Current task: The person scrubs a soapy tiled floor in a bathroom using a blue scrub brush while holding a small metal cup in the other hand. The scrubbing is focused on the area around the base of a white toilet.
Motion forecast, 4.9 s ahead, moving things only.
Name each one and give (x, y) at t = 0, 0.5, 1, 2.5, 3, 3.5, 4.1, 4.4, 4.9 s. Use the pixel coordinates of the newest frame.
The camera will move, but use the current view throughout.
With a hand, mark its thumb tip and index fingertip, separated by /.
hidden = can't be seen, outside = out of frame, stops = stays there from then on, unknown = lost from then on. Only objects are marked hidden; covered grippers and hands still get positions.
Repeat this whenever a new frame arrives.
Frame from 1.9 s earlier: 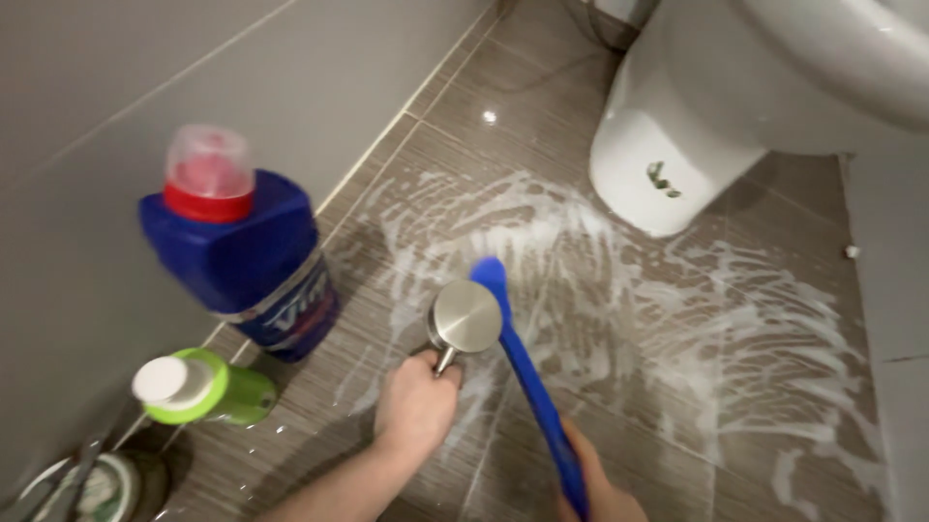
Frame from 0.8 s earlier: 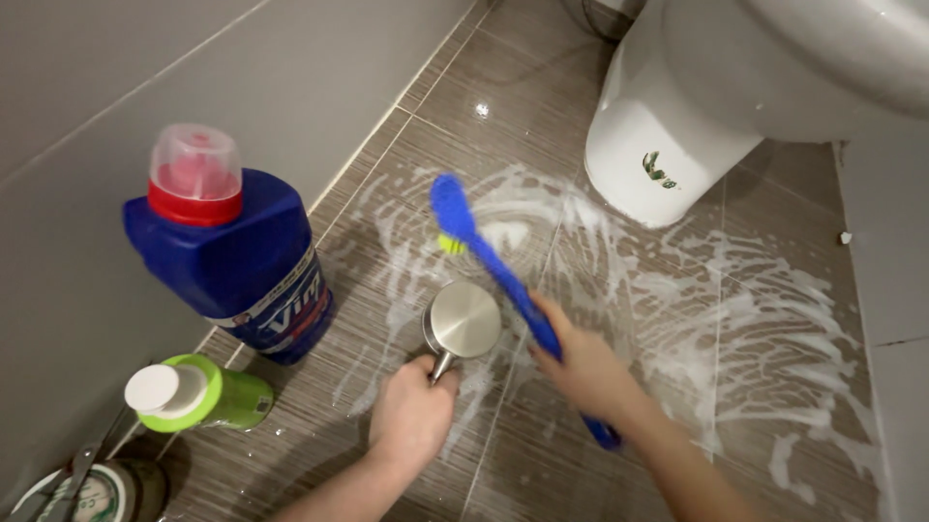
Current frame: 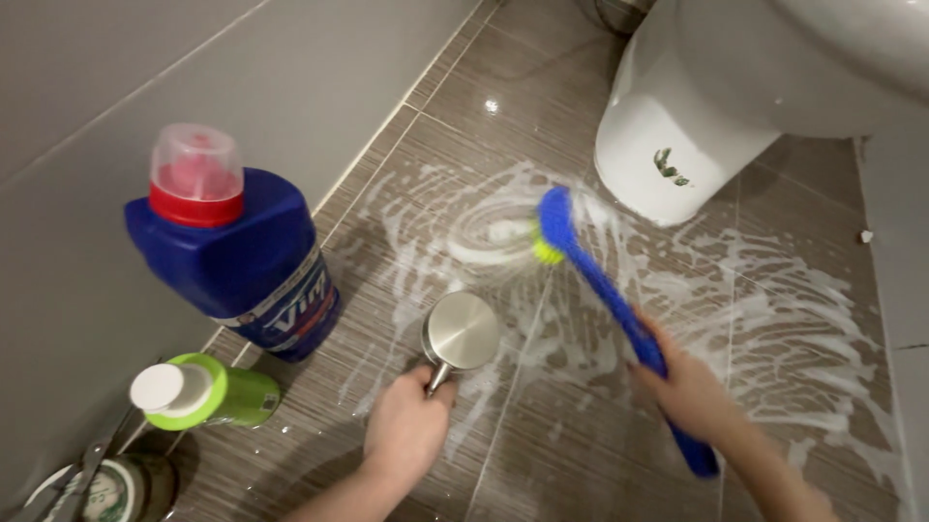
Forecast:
blue long-handled scrub brush: (621, 313) (580, 347) (576, 407) (737, 406) (711, 384) (639, 348) (669, 367) (630, 369) (665, 348)
round metal shower head: (460, 334) (461, 333) (492, 335) (484, 345) (480, 349) stops
left hand: (449, 384)/(445, 396) (456, 385)/(448, 405) (474, 390)/(469, 405) (463, 398)/(460, 410) (459, 404)/(452, 411) (457, 401)/(453, 411) (461, 405)/(456, 413) (455, 400)/(452, 406) (456, 399)/(451, 398)
right hand: (633, 367)/(638, 313) (598, 404)/(596, 345) (598, 510)/(613, 437) (712, 430)/(747, 406) (696, 420)/(729, 389) (647, 409)/(656, 353) (668, 421)/(685, 370) (635, 437)/(645, 375) (653, 389)/(681, 345)

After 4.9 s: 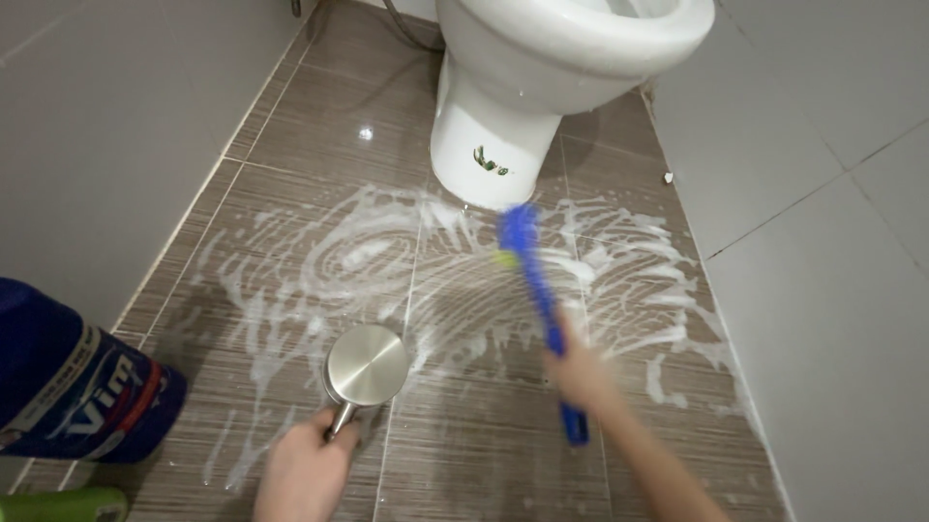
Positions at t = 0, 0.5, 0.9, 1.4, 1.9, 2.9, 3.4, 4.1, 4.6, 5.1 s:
blue long-handled scrub brush: (547, 313) (581, 302) (520, 309) (500, 378) (503, 428) (491, 365) (482, 335) (420, 380) (357, 323) (336, 300)
round metal shower head: (366, 368) (367, 372) (379, 373) (381, 373) (375, 374) (367, 366) (356, 367) (350, 384) (329, 375) (342, 371)
left hand: (355, 425)/(355, 427) (354, 434)/(358, 429) (367, 436)/(366, 439) (369, 431)/(369, 429) (361, 431)/(366, 436) (356, 424)/(360, 442) (350, 426)/(348, 435) (343, 450)/(346, 462) (324, 445)/(333, 454) (337, 437)/(338, 459)
right hand: (547, 353)/(560, 307) (564, 332)/(592, 299) (535, 355)/(533, 311) (540, 440)/(520, 378) (551, 508)/(533, 436) (514, 426)/(507, 361) (501, 384)/(497, 326) (450, 419)/(422, 363) (384, 372)/(365, 320) (372, 351)/(341, 286)

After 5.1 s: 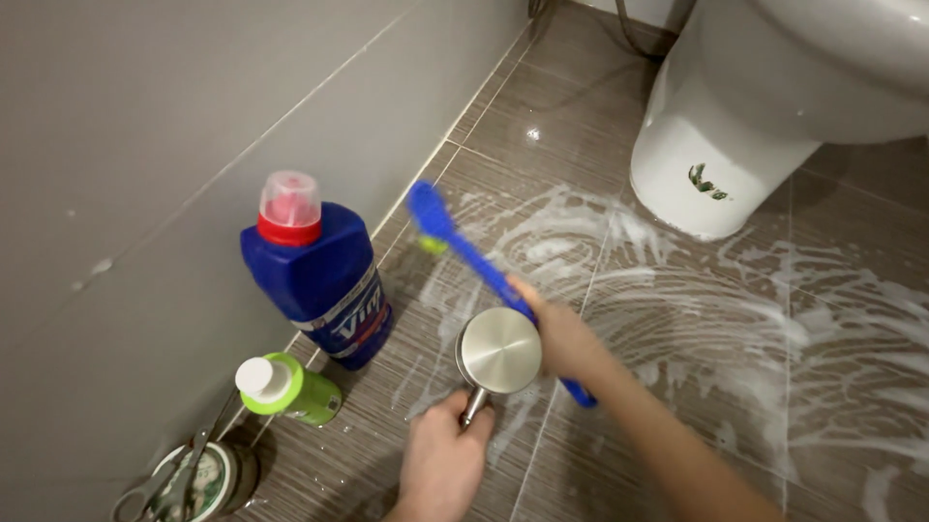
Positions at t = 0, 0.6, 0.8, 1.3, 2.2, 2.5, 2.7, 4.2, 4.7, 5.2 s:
blue long-handled scrub brush: (499, 286) (487, 282) (475, 291) (507, 267) (555, 316) (616, 288) (582, 367) (629, 419) (749, 447) (821, 410)
round metal shower head: (499, 354) (494, 353) (488, 350) (485, 348) (488, 354) (490, 357) (489, 355) (500, 355) (532, 370) (622, 386)
left hand: (484, 413)/(479, 432) (483, 412)/(478, 430) (477, 408)/(476, 421) (475, 405)/(474, 424) (475, 412)/(474, 423) (477, 414)/(476, 425) (480, 411)/(476, 427) (484, 413)/(484, 419) (512, 425)/(507, 424) (599, 439)/(588, 441)
right hand: (521, 344)/(507, 275) (505, 336)/(497, 273) (524, 353)/(489, 281) (522, 309)/(520, 260) (587, 375)/(574, 316) (619, 328)/(631, 287) (615, 435)/(599, 368) (681, 500)/(656, 423) outside/(772, 448) (836, 460)/(836, 402)

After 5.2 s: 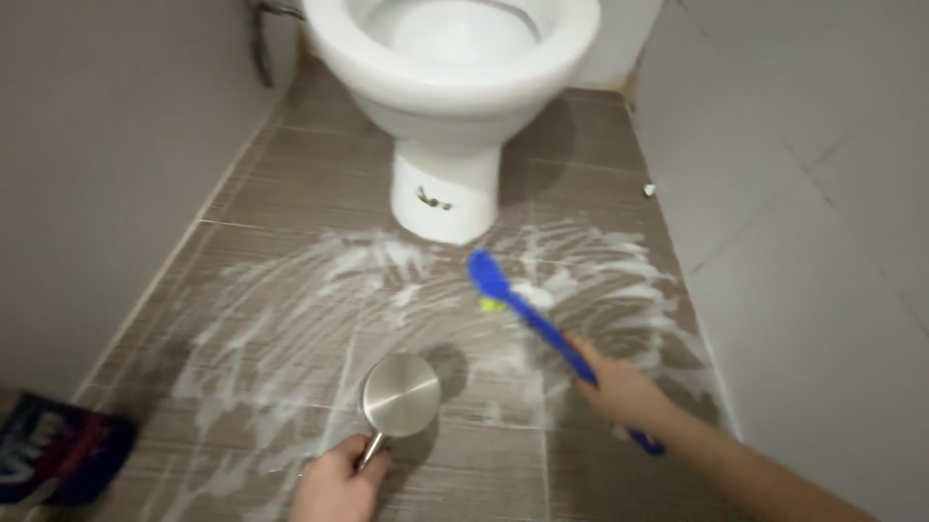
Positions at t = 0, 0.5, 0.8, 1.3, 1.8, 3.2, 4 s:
blue long-handled scrub brush: (560, 345) (531, 379) (583, 343) (581, 335) (568, 355) (583, 344) (576, 364)
round metal shower head: (399, 397) (415, 370) (409, 373) (364, 370) (340, 368) (346, 365) (360, 366)
left hand: (385, 457)/(384, 462) (399, 418)/(398, 422) (396, 413)/(385, 412) (346, 411)/(336, 412) (321, 406)/(307, 411) (326, 403)/(311, 412) (338, 408)/(326, 410)
right hand: (578, 380)/(569, 335) (556, 420)/(538, 366) (590, 381)/(587, 331) (592, 368)/(587, 321) (594, 388)/(576, 339) (594, 366)/(570, 323) (588, 411)/(564, 350)

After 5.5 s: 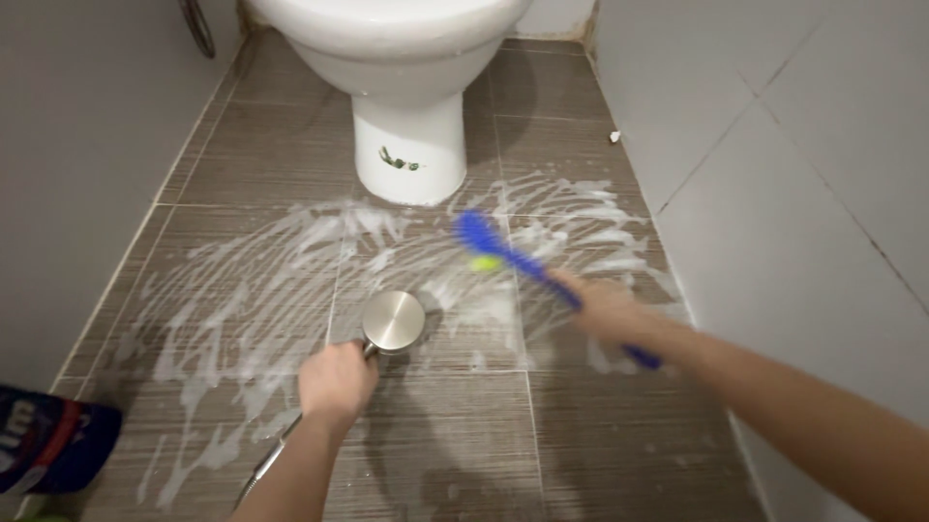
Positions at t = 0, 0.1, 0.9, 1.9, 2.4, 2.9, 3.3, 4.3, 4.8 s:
blue long-handled scrub brush: (555, 286) (602, 266) (580, 259) (498, 285) (472, 295) (483, 323) (569, 293) (621, 321) (612, 313)
round metal shower head: (392, 323) (388, 324) (393, 332) (400, 337) (406, 337) (411, 337) (409, 344) (415, 334) (418, 337)
left hand: (373, 360)/(362, 363) (368, 362)/(357, 365) (373, 368)/(365, 369) (381, 372)/(363, 383) (382, 372)/(373, 369) (389, 374)/(373, 382) (387, 377)/(371, 389) (392, 369)/(373, 378) (397, 371)/(373, 385)
right hand: (575, 325)/(551, 273) (599, 297)/(586, 253) (600, 279)/(580, 241) (509, 321)/(492, 270) (500, 323)/(464, 286) (515, 359)/(481, 314) (587, 326)/(568, 272) (635, 355)/(620, 303) (631, 347)/(612, 297)

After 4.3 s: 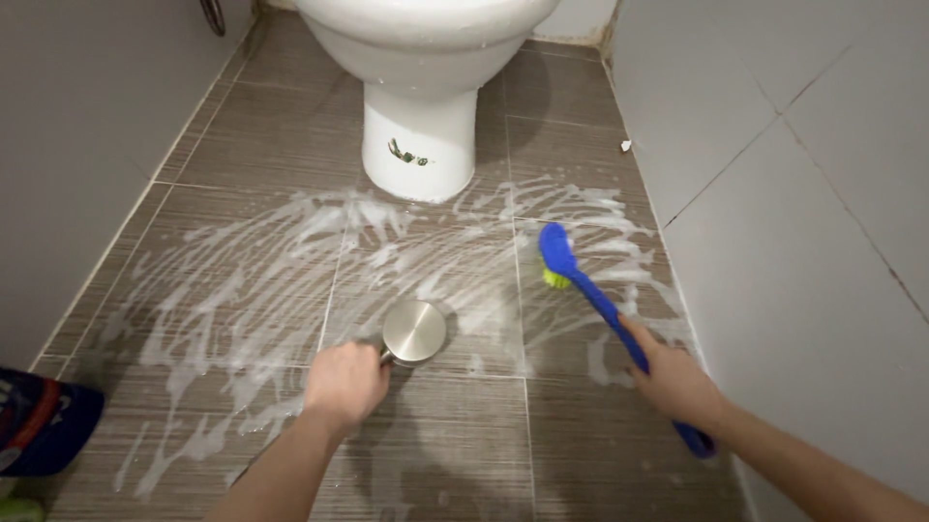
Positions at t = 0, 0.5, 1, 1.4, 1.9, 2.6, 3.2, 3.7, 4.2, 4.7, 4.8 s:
blue long-handled scrub brush: (621, 331) (612, 322) (607, 327) (561, 366) (566, 372) (622, 323) (619, 298) (585, 298) (584, 300) (594, 282) (568, 288)
round metal shower head: (412, 332) (414, 335) (417, 339) (421, 338) (426, 338) (445, 335) (456, 339) (461, 338) (463, 340) (456, 335) (458, 328)
left hand: (387, 367)/(366, 374) (391, 369)/(366, 381) (387, 371)/(370, 374) (393, 374)/(373, 377) (400, 371)/(377, 378) (420, 368)/(399, 372) (430, 375)/(404, 381) (434, 372)/(422, 368) (434, 373)/(422, 372) (431, 370)/(413, 372) (432, 364)/(414, 363)
right hand: (633, 367)/(621, 313) (630, 358)/(613, 306) (620, 374)/(608, 316) (595, 404)/(557, 353) (600, 419)/(563, 358) (647, 365)/(621, 305) (633, 334)/(623, 283) (613, 342)/(587, 287) (607, 337)/(587, 289) (604, 317)/(595, 271) (586, 323)/(573, 276)

